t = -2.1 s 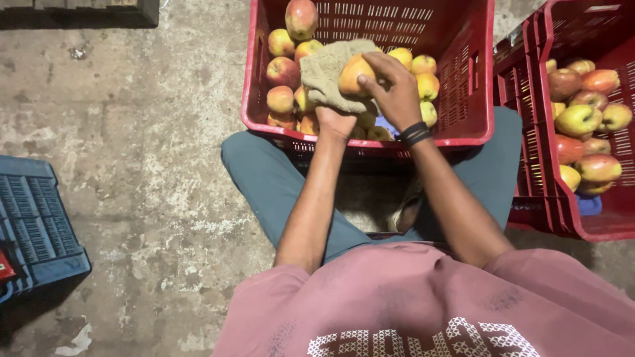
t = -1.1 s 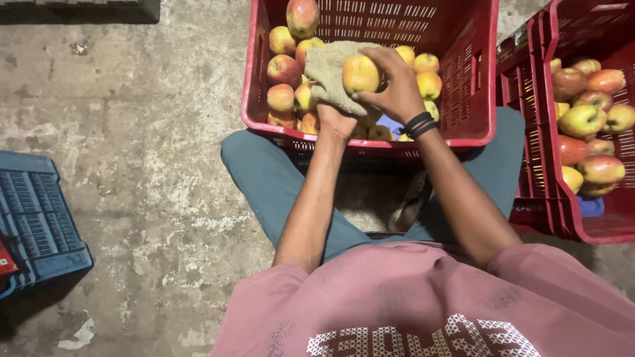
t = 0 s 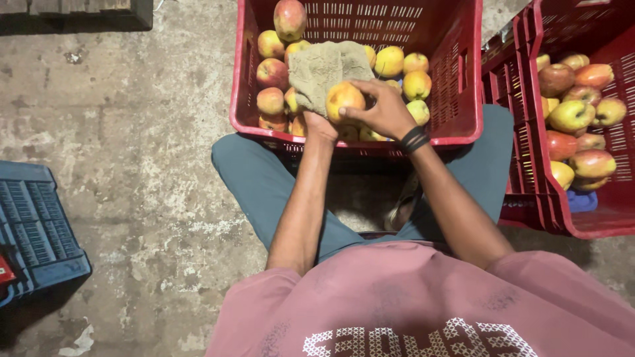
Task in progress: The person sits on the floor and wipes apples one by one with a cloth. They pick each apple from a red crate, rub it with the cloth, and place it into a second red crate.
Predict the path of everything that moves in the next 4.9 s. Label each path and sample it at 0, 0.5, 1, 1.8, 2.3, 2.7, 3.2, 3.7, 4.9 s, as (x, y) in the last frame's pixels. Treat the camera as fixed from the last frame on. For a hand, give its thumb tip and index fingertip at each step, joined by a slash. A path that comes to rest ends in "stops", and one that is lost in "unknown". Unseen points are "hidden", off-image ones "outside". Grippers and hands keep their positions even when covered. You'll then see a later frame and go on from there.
yellow apple with red blush: (345, 102) (338, 84) (340, 98) (349, 95) (354, 66) (345, 95) (349, 91) (354, 82) (343, 91)
left hand: (303, 85)/(325, 70) (307, 80)/(327, 65) (297, 89)/(317, 72) (307, 82)/(327, 67) (308, 79)/(326, 62) (312, 82)/(344, 78) (307, 83)/(326, 66) (325, 78)/(347, 69) (310, 79)/(334, 67)
right hand: (341, 112)/(348, 78) (335, 99)/(331, 67) (337, 103)/(342, 82) (347, 104)/(348, 72) (349, 90)/(364, 43) (352, 88)/(364, 109) (344, 98)/(353, 62) (346, 101)/(350, 63) (346, 85)/(348, 56)

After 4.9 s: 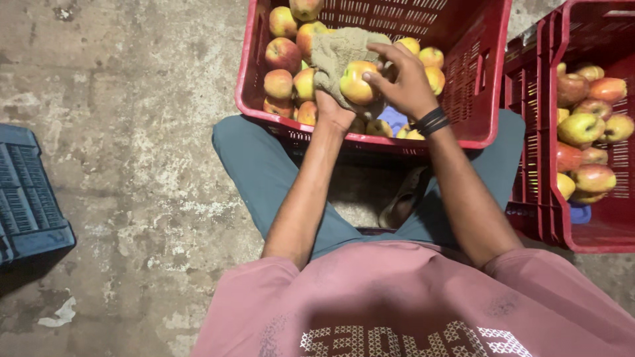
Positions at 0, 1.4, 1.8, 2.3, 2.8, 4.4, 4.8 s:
beige cloth: (339, 58) (345, 77) (350, 64) (345, 67) (356, 62) (350, 71) (340, 69)
yellow apple with red blush: (361, 82) (384, 63) (378, 90) (386, 78) (396, 92) hidden (619, 168)
left hand: (325, 67)/(350, 57) (340, 64)/(364, 55) (335, 66)/(358, 58) (333, 65)/(356, 55) (333, 65)/(358, 57) (310, 72)/(336, 53) (305, 71)/(326, 46)
right hand: (365, 77)/(370, 46) (367, 84)/(379, 49) (370, 98)/(375, 66) (368, 106)/(377, 55) (367, 114)/(385, 72) unknown

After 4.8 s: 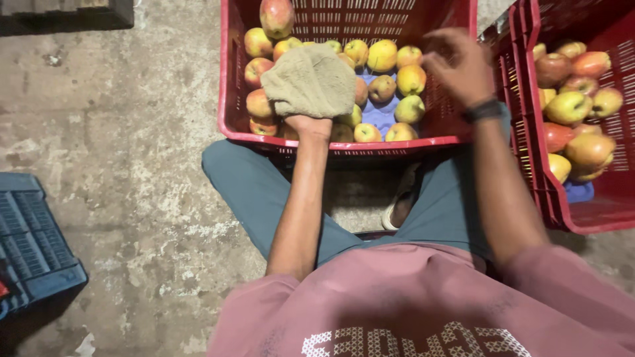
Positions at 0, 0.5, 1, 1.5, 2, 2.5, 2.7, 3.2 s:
beige cloth: (311, 81) (311, 81) (317, 81) (315, 75) (320, 66) (305, 78) (316, 72) (311, 85)
yellow-orange apple: (411, 79) (404, 80) (383, 54) (335, 97) (333, 101) (327, 97) (332, 100) (336, 100)
left hand: (275, 87)/(293, 60) (278, 90)/(295, 68) (286, 86)/(304, 65) (299, 80)/(321, 66) (296, 83)/(316, 68) (296, 81)/(316, 69) (301, 81)/(322, 72) (304, 83)/(321, 71)
right hand: (440, 61)/(441, 43) (404, 92)/(403, 64) (395, 63)/(389, 38) (335, 121)/(339, 74) (346, 86)/(342, 81) (330, 111)/(337, 73) (341, 97)/(350, 93) (337, 111)/(338, 77)

